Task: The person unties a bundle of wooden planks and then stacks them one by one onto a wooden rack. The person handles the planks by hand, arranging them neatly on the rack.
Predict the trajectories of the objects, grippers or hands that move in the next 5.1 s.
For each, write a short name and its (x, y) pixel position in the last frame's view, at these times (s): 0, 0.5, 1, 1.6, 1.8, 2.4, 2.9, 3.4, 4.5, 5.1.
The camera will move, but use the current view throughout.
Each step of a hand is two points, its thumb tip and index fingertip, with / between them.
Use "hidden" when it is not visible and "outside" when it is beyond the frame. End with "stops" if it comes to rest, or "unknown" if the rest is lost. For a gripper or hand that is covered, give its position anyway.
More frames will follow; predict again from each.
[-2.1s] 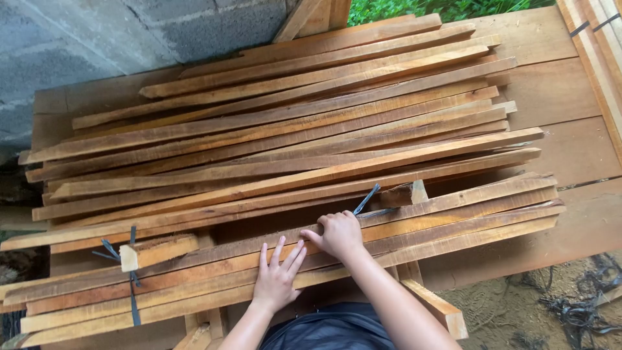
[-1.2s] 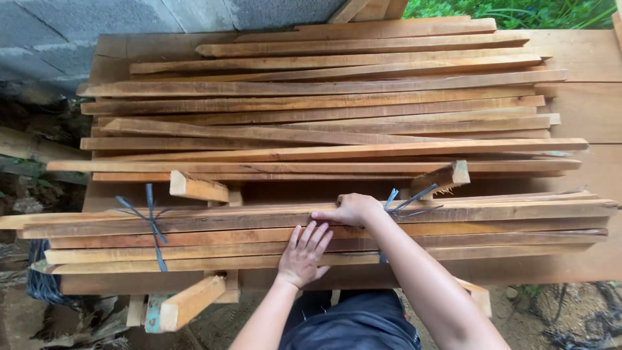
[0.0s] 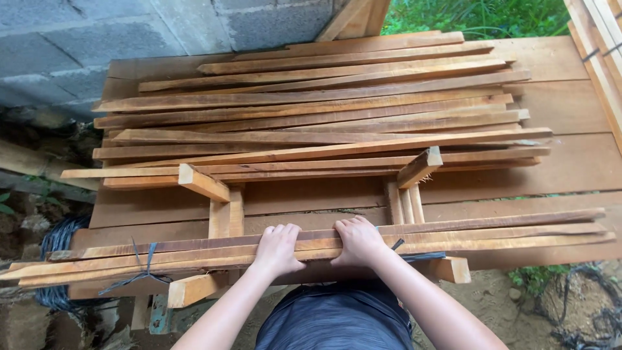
tied bundle of wooden planks: (311, 248) (316, 247) (321, 242) (323, 240) (322, 241) (314, 245) (308, 256) (291, 252) (279, 241) (268, 245)
left hand: (303, 266)/(295, 232) (311, 264)/(299, 229) (370, 206)/(353, 220) (406, 207)/(386, 214) (407, 210)/(382, 213) (398, 210)/(380, 222) (339, 266)/(338, 244) (232, 263)/(247, 266) (239, 242)/(256, 234) (196, 290)/(207, 283)
right hand: (333, 263)/(337, 229) (329, 263)/(343, 230) (332, 255)/(349, 217) (403, 229)/(382, 228) (405, 226)/(389, 223) (401, 230)/(380, 229) (338, 261)/(340, 250) (261, 247)/(284, 240) (255, 224)/(276, 241) (210, 226)/(211, 223)

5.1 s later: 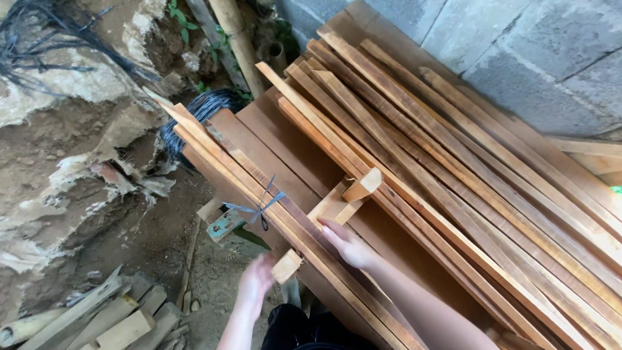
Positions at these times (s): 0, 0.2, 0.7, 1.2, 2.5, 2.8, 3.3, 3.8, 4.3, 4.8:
tied bundle of wooden planks: (355, 297) (348, 293) (341, 286) (345, 297) (381, 343) (382, 345) (380, 342) (375, 338) (362, 318) (355, 306)
left hand: (259, 257)/(266, 254) (249, 210)/(258, 213) (263, 207)/(272, 208) (256, 212)/(271, 207) outside/(393, 319) (360, 344)/(391, 315) (357, 342)/(390, 321) outside/(389, 318) (344, 288)/(332, 283) (339, 279)/(330, 282)
right hand: (326, 231)/(320, 220) (289, 207)/(289, 202) (279, 207)/(284, 202) (298, 216)/(307, 207) outside outside outside/(391, 344) (394, 336)/(388, 328) (385, 307)/(369, 317) (379, 296)/(373, 304)

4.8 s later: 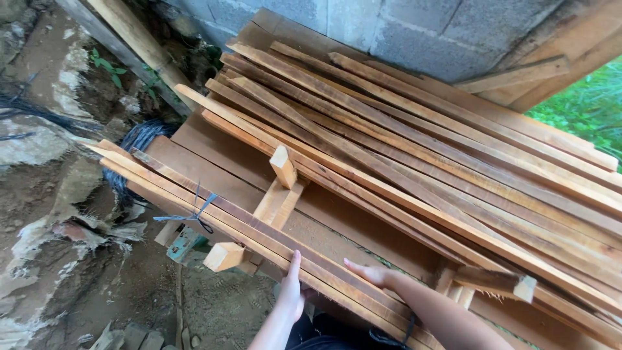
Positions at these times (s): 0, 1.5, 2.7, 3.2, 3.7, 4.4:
tied bundle of wooden planks: (326, 277) (331, 275) (337, 279) (354, 279) (350, 284) (339, 290)
left hand: (295, 253)/(297, 261) (301, 270)/(304, 266) (414, 298)/(391, 281) (429, 294)/(413, 281) (363, 330)/(382, 263) (329, 316)/(353, 289)
right hand: (345, 262)/(349, 273) (347, 264)/(375, 274) (371, 338)/(361, 345) (430, 328)/(405, 314) (393, 314)/(384, 315) (349, 263)/(374, 278)

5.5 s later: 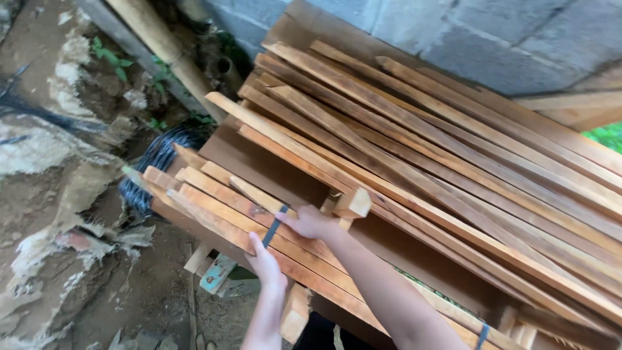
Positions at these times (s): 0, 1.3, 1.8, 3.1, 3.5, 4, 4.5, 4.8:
tied bundle of wooden planks: (374, 297) (394, 316) (402, 319) outside (418, 342) (410, 329) (404, 332) outside
left hand: (251, 234)/(255, 235) (341, 318)/(350, 325) (363, 335)/(372, 324) outside/(462, 349) outside outside outside outside
right hand: (277, 218)/(290, 213) (413, 302)/(411, 290) (420, 339)/(439, 312) outside outside outside outside outside

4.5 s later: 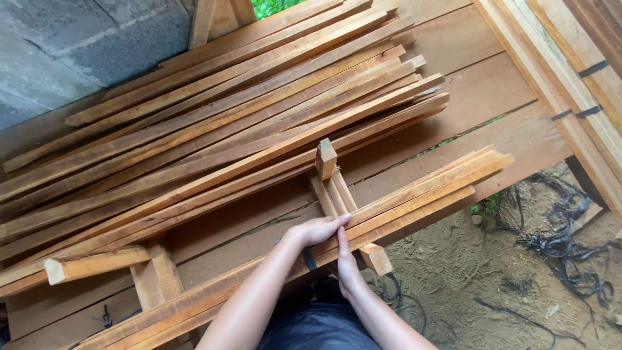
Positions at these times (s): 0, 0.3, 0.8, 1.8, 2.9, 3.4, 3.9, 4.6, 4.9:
tied bundle of wooden planks: (238, 286) (246, 282) (251, 292) (248, 291) (243, 276) (243, 283) (250, 275) (242, 264) (240, 270)
left hand: (349, 215)/(347, 219) (319, 227)/(316, 215) (259, 306)/(234, 272) (180, 329)/(189, 333) (226, 296)/(242, 289) (223, 300)/(240, 287) (288, 228)/(287, 226) (334, 198)/(312, 212) (324, 196)/(307, 203)
right hand: (343, 230)/(336, 232) (322, 265)/(322, 281) (236, 272)/(275, 264) (228, 271)/(257, 269) (208, 271)/(245, 257) (212, 283)/(250, 259) (332, 260)/(328, 277) (358, 224)/(341, 225) (353, 231)/(337, 233)

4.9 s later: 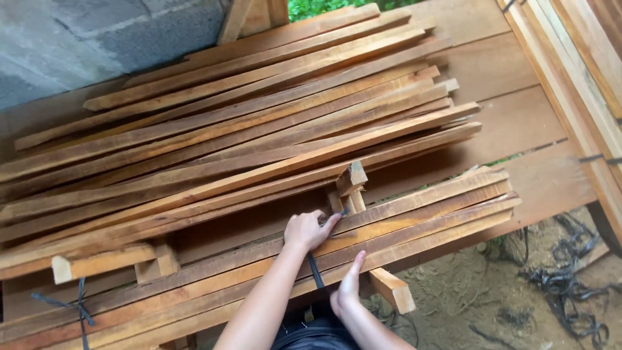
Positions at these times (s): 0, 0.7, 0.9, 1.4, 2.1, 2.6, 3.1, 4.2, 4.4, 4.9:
tied bundle of wooden planks: (248, 282) (246, 295) (245, 296) (232, 306) (204, 302) (201, 302) (240, 294) outside outside (503, 307)
left hand: (340, 216)/(321, 220) (196, 320)/(223, 304) (199, 314)/(225, 306) outside (89, 338)/(107, 337) outside (182, 325)/(206, 319) outside outside (458, 339)/(440, 274)
right hand: (365, 254)/(346, 252) (220, 278)/(257, 258) (222, 281)/(256, 264) (100, 325)/(109, 295) (92, 319)/(125, 297) (188, 283)/(189, 262) (227, 289)/(249, 253) outside/(273, 281) outside/(339, 277) (599, 324)/(582, 247)

